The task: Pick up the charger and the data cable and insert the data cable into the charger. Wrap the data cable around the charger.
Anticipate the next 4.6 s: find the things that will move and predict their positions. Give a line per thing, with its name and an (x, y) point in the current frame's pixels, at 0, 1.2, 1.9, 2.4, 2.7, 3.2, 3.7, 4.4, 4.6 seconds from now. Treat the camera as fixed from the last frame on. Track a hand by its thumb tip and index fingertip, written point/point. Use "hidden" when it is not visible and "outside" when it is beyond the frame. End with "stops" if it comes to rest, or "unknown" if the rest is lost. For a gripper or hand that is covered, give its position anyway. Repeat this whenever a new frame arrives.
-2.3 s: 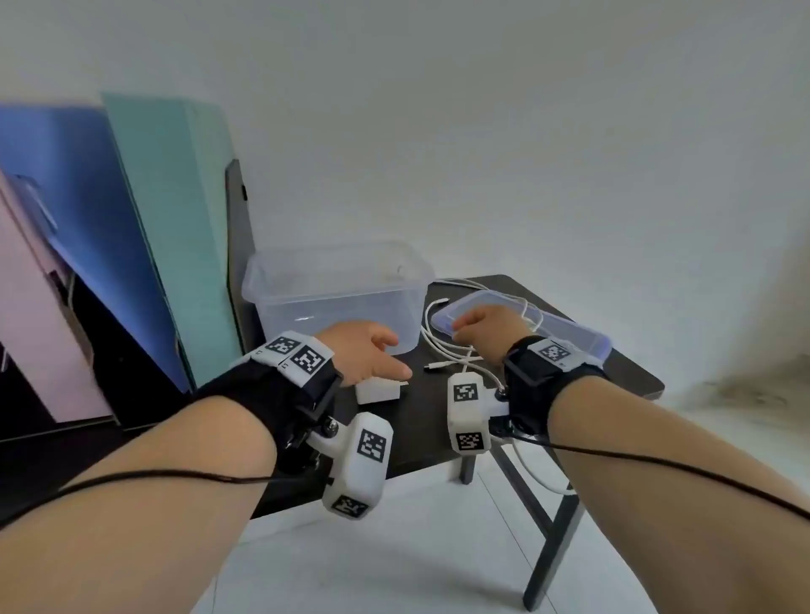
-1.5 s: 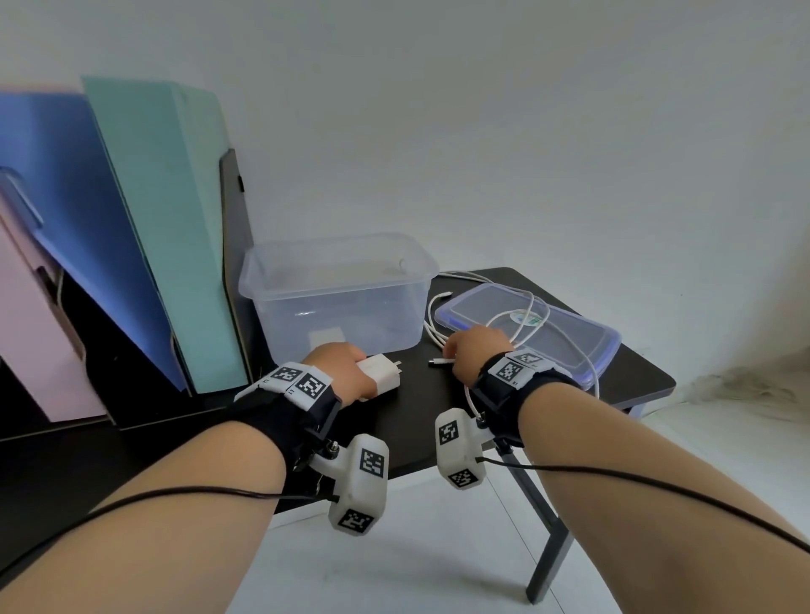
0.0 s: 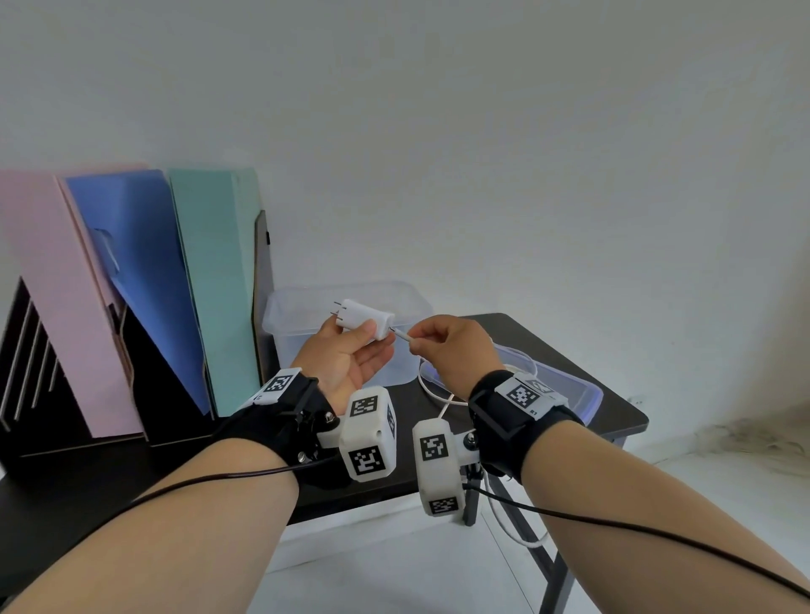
white charger: (364, 318) (371, 318) (377, 318) (379, 306) (401, 294) (354, 194) (325, 205) (363, 242) (360, 247)
white data cable: (445, 400) (447, 400) (449, 399) (456, 386) (468, 384) (443, 337) (454, 326) (469, 307) (456, 316)
left hand: (374, 321)/(372, 309) (383, 315)/(364, 317) (389, 311)/(369, 314) (399, 311)/(398, 307) (399, 283)/(419, 306) (387, 228)/(398, 221) (356, 241)/(368, 232) (392, 246)/(393, 273) (408, 266)/(391, 283)
right hand: (412, 340)/(409, 337) (419, 336)/(413, 335) (421, 336)/(414, 328) (442, 331)/(434, 335) (443, 329)/(432, 329) (467, 333)/(459, 339) (495, 296)/(493, 295) (438, 232)/(435, 235) (411, 254)/(408, 255)

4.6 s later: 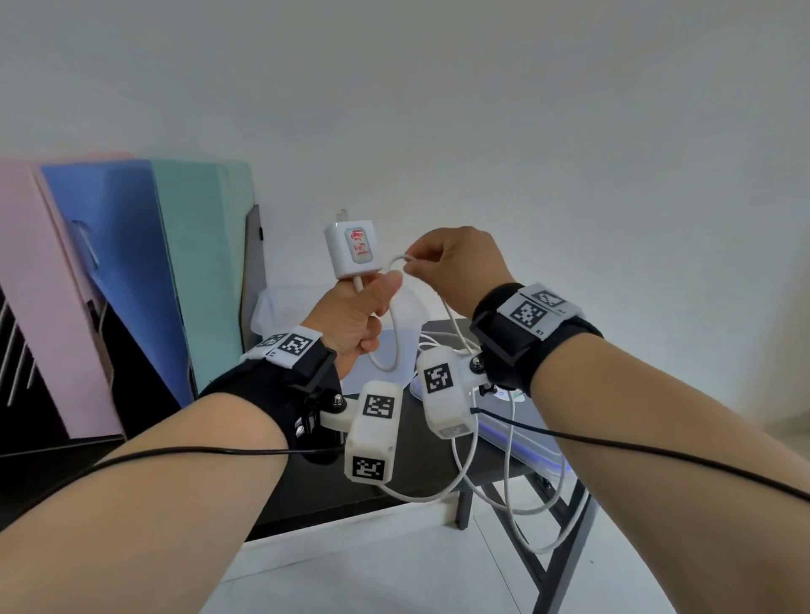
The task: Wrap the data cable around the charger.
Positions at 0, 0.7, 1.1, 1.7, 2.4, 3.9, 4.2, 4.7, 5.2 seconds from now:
white charger: (353, 248) (346, 267) (344, 272) (255, 210) (274, 254) (231, 226) (243, 243) (228, 254) (234, 233)
white data cable: (453, 323) (400, 319) (372, 358) (380, 337) (380, 328) (304, 313) (298, 332) (291, 343) (291, 325)
left hand: (404, 270)/(386, 287) (371, 290)/(379, 301) (375, 300)/(385, 312) (305, 231)/(311, 249) (324, 264)/(311, 295) (289, 242)/(292, 280) (294, 262)/(294, 292) (280, 272)/(282, 296) (286, 257)/(286, 285)
right hand: (408, 257)/(405, 257) (387, 254)/(399, 262) (372, 257)/(381, 267) (412, 372)/(406, 375) (399, 273)/(402, 280) (393, 373)/(391, 372) (422, 336)/(423, 350) (432, 320)/(416, 311) (389, 362)/(399, 373)

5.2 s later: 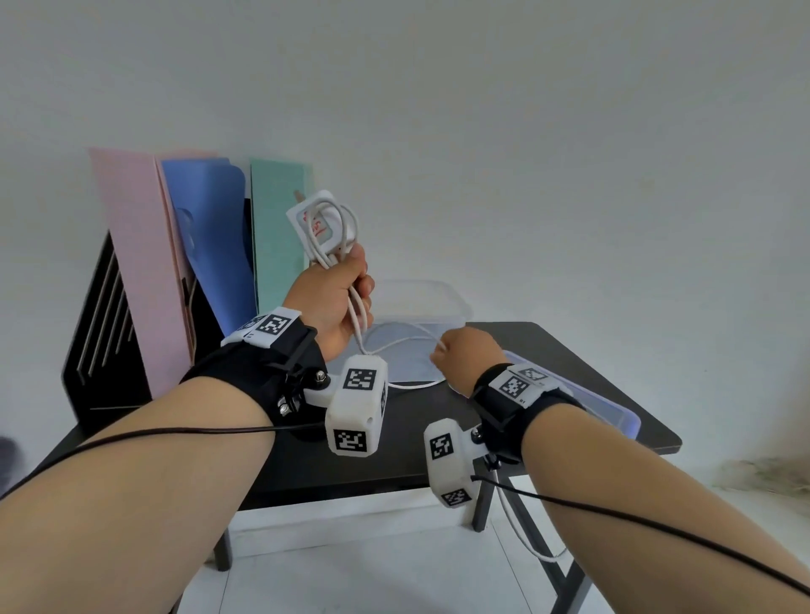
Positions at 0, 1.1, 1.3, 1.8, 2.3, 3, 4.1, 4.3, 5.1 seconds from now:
white charger: (320, 224) (381, 296) (371, 285) (379, 279) (312, 241) (271, 242) (382, 284) (358, 278) (268, 214)
white data cable: (356, 310) (400, 316) (390, 316) (403, 305) (370, 298) (332, 313) (409, 307) (397, 308) (357, 269)
left hand: (360, 248)/(361, 272) (395, 329)/(403, 350) (390, 315)/(400, 336) (428, 315)/(427, 325) (372, 257)/(382, 277) (326, 262)/(334, 280) (448, 328)/(431, 335) (416, 310)/(419, 324) (345, 217)/(358, 238)
right hand: (437, 351)/(445, 363) (446, 269)/(446, 268) (444, 275)/(441, 276) (420, 284)/(417, 287) (428, 333)/(430, 333) (465, 348)/(466, 349) (429, 270)/(430, 281) (439, 273)/(436, 284) (436, 370)/(449, 362)

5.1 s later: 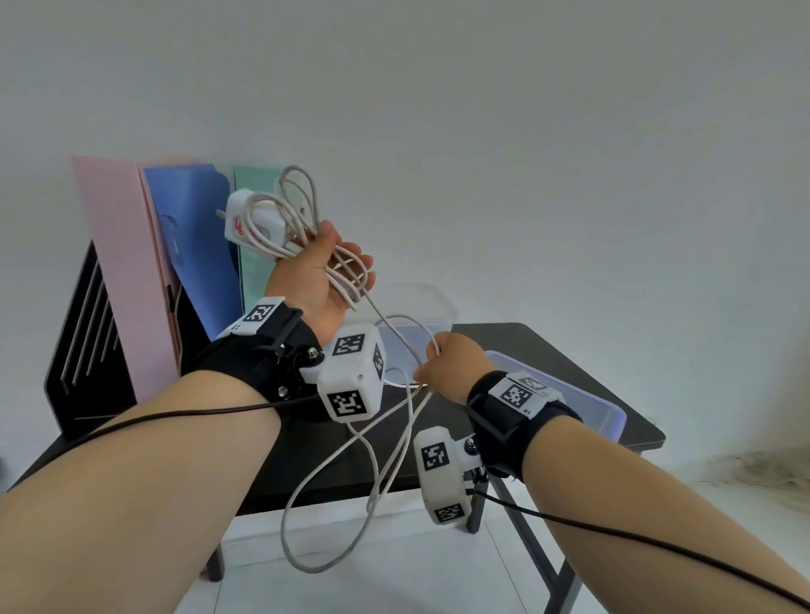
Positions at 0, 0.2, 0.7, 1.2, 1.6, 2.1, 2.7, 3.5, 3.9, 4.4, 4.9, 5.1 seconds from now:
white charger: (252, 220) (232, 246) (313, 284) (351, 292) (352, 287) (337, 292) (340, 290) (294, 272) (285, 258) (316, 249) stops
white data cable: (342, 273) (318, 290) (350, 318) (375, 323) (378, 322) (372, 324) (373, 323) (343, 305) (338, 293) (364, 286) stops
left hand: (329, 222)/(342, 243) (306, 245)/(316, 264) (359, 318)/(356, 334) (396, 354)/(389, 364) (400, 340)/(401, 348) (402, 339)/(398, 345) (390, 338)/(386, 349) (356, 294)/(362, 304) (350, 279)/(358, 289) (381, 279)/(388, 289) (388, 283)/(394, 290) (387, 286)/(391, 293)
right hand: (423, 371)/(435, 364) (432, 344)/(446, 343) (415, 302)/(431, 301) (403, 299)/(433, 303) (413, 297)/(435, 295) (390, 319)/(413, 319) (429, 306)/(440, 309) (415, 327)/(416, 358) (495, 303)/(487, 305) (427, 329)/(419, 320) (398, 332)/(393, 349) (390, 337)/(395, 360)

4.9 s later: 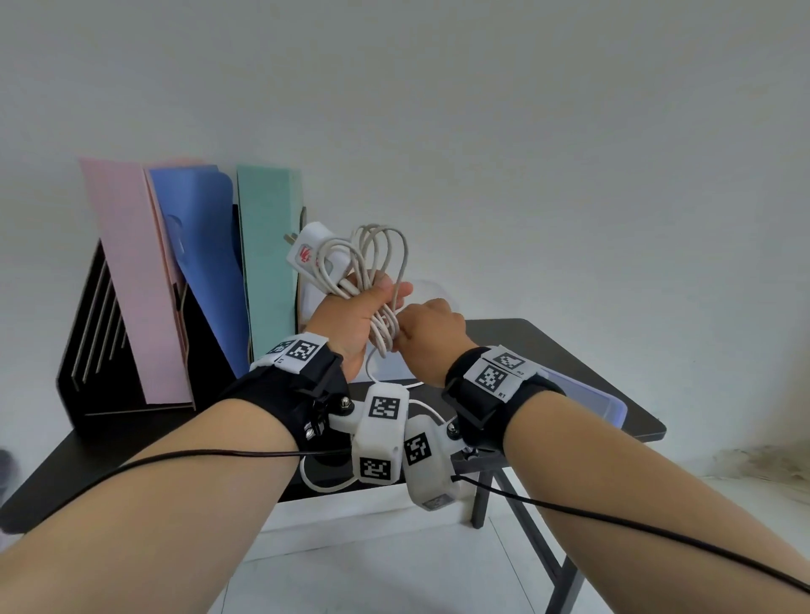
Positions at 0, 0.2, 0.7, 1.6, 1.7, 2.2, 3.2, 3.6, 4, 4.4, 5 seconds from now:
white charger: (318, 254) (319, 249) (245, 242) (357, 282) (360, 281) (312, 268) (296, 260) (337, 293) (345, 297) (335, 298) (308, 286)
white data cable: (368, 281) (368, 280) (304, 262) (391, 318) (393, 318) (356, 292) (333, 283) (369, 321) (375, 324) (369, 323) (350, 310)
left hand: (388, 279)/(393, 285) (387, 281)/(391, 288) (321, 263)/(316, 275) (436, 351)/(417, 335) (435, 351)/(415, 342) (381, 299)/(387, 310) (353, 288)/(345, 301) (392, 328)/(379, 343) (399, 345)/(388, 358) (388, 334)/(378, 356) (363, 316)/(378, 314)
right hand: (399, 327)/(394, 343) (391, 332)/(396, 354) (430, 336)/(430, 348) (417, 291)/(423, 291) (419, 291)/(422, 291) (386, 336)/(389, 316) (435, 332)/(445, 348) (430, 296)/(430, 299) (411, 295)/(413, 300) (408, 308)/(407, 300) (445, 333)/(433, 313)

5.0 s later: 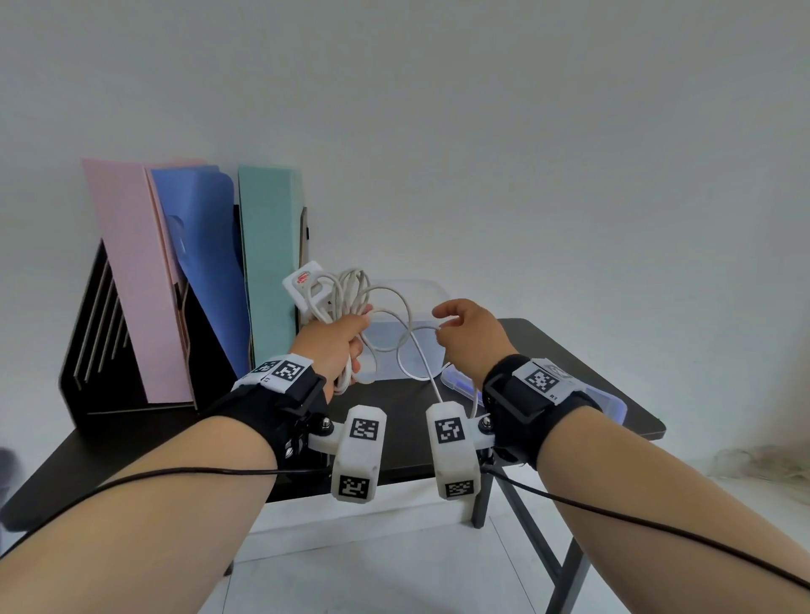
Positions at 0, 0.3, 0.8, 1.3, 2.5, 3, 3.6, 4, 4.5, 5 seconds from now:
white charger: (309, 286) (298, 292) (326, 290) (335, 282) (309, 288) (262, 291) (308, 298) (318, 305) (336, 306) (334, 292)
white data cable: (351, 310) (342, 307) (356, 313) (356, 313) (347, 319) (311, 304) (345, 328) (356, 330) (361, 338) (362, 331)
left hand: (363, 316)/(378, 314) (361, 312)/(372, 317) (374, 304)/(376, 327) (377, 302)/(368, 334) (380, 333)/(368, 334) (345, 316)/(332, 321) (369, 342)/(369, 337) (376, 324)/(387, 346) (386, 362)/(392, 357) (391, 343)/(389, 341)
right hand: (445, 333)/(432, 313) (473, 323)/(452, 302) (414, 365)/(406, 341) (377, 399)/(377, 382) (379, 395)/(379, 399) (402, 387)/(421, 395) (429, 298)/(429, 308) (415, 305)/(408, 307) (401, 314)/(393, 313) (407, 325)/(399, 302)

